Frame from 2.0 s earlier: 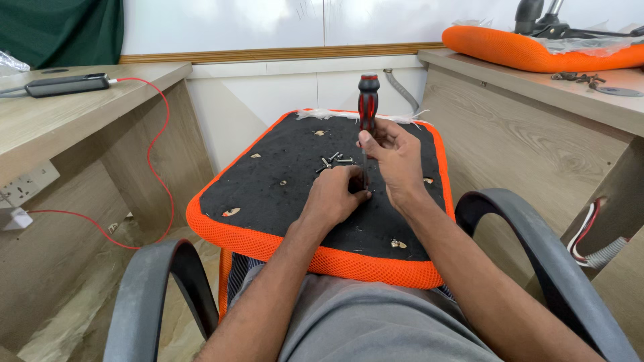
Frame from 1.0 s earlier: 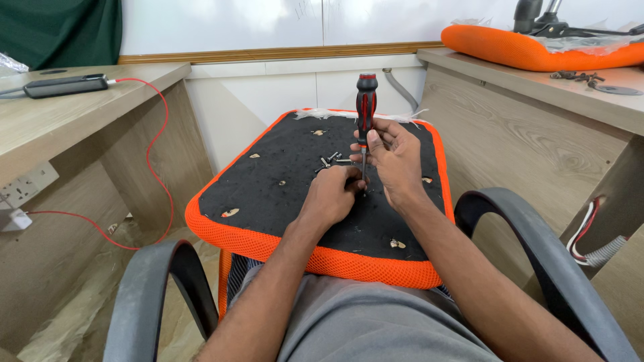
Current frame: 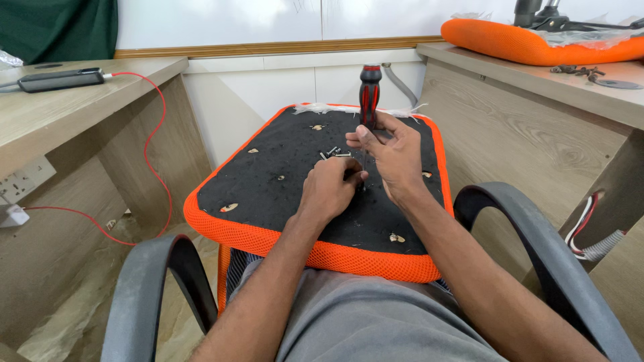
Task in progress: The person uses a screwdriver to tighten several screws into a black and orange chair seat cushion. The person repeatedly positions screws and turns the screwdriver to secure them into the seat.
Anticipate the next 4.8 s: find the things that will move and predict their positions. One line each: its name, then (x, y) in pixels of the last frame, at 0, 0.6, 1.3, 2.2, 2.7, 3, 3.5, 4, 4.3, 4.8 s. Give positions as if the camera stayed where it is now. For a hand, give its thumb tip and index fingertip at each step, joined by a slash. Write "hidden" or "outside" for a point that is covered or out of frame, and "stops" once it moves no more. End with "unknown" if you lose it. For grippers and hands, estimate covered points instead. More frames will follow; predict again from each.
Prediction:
red and black screwdriver: (368, 118) (369, 117) (366, 115) (373, 116) (374, 117) (372, 118) (373, 116) (371, 115) (375, 111) (386, 105)
left hand: (366, 174)/(361, 174) (365, 171)/(361, 172) (367, 169)/(361, 172) (364, 193)/(362, 179) (361, 176)/(362, 174) (362, 177)/(362, 175) (365, 179)/(360, 178) (365, 177)/(358, 176) (367, 171)/(361, 168) (370, 182)/(364, 160)
right hand: (359, 128)/(359, 116) (364, 126)/(361, 117) (359, 127)/(362, 110) (366, 125)/(366, 114) (368, 124)/(365, 117) (367, 126)/(364, 117) (368, 122)/(366, 116) (368, 120)/(362, 113) (373, 115)/(367, 104) (384, 107)/(378, 97)

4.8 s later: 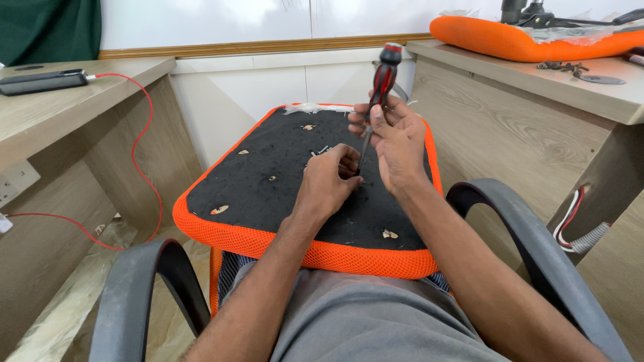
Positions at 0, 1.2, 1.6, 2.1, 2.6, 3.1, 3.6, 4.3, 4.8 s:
red and black screwdriver: (376, 104) (379, 137) (384, 134) (396, 129) (399, 129) (394, 127) (398, 123) (385, 133) (385, 132)
black and orange seat cushion: (310, 184) (310, 184) (313, 183) (319, 179) (313, 165) stops
left hand: (362, 181)/(356, 159) (333, 185)/(310, 172) (314, 257)/(320, 198) (320, 255)/(314, 185) (312, 225)/(306, 168) (314, 225)/(301, 161) (363, 202)/(358, 174) (379, 196)/(379, 186) (382, 197)/(381, 188)
right hand: (374, 106)/(368, 96) (355, 139)/(366, 124) (363, 132)/(369, 133) (381, 122)/(383, 127) (395, 105)/(390, 113) (377, 105)/(383, 111) (382, 100)/(387, 108) (377, 117)/(365, 123) (396, 134)/(377, 127)

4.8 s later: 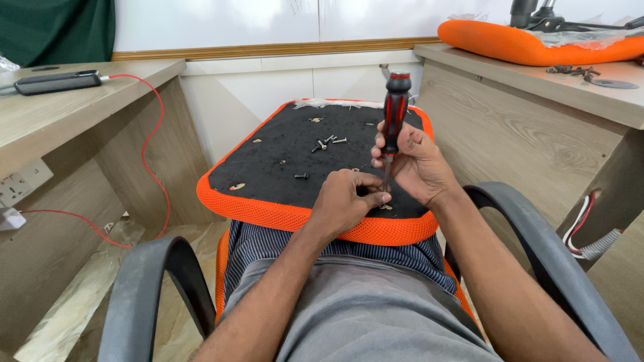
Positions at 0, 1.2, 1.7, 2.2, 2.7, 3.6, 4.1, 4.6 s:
right hand: (403, 134)/(384, 127) (415, 131)/(386, 142) (386, 106)/(389, 126) (377, 145)/(404, 146) (367, 122)/(399, 130) (381, 124)/(403, 139) (373, 124)/(390, 139) (357, 130)/(381, 135)

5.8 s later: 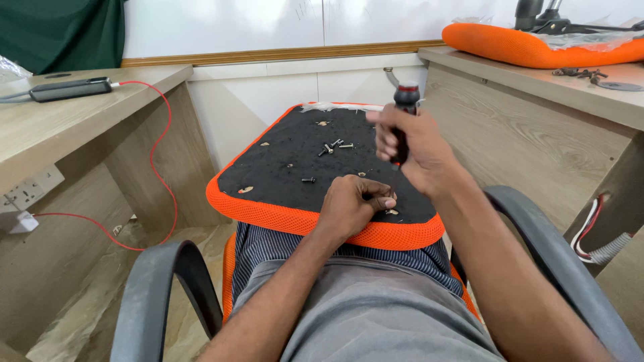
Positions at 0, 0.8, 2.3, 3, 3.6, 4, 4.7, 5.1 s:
right hand: (375, 114)/(389, 126) (363, 117)/(382, 129) (361, 112)/(388, 131) (384, 87)/(397, 111) (372, 96)/(389, 117) (401, 88)/(412, 99) (370, 95)/(394, 116) (389, 95)/(401, 106)

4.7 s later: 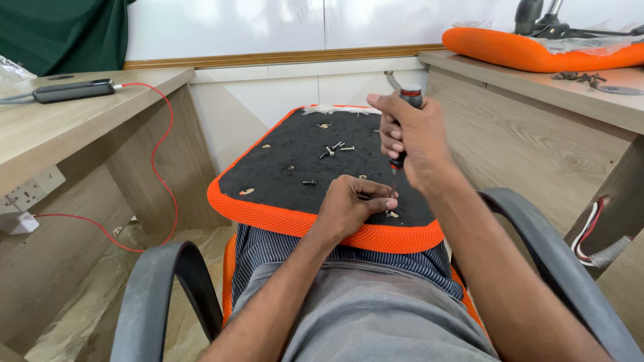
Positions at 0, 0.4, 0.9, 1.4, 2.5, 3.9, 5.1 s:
red and black screwdriver: (402, 143) (412, 138) (403, 139) (397, 139) stops
right hand: (373, 99)/(397, 120) (392, 99)/(404, 111) (380, 124)/(381, 120) (409, 127)/(389, 124) (410, 118)/(387, 112) (404, 121)/(382, 117) (406, 118)/(379, 111)

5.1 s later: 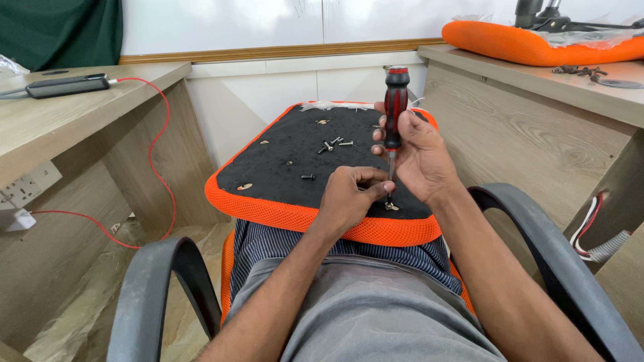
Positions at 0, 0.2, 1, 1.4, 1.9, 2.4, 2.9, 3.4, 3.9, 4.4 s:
right hand: (405, 111)/(378, 104) (417, 108)/(384, 109) (414, 105)/(378, 107) (408, 106)/(379, 107) (393, 113)/(377, 111) (405, 108)/(383, 111) (400, 113)/(380, 110) (410, 105)/(381, 101) stops

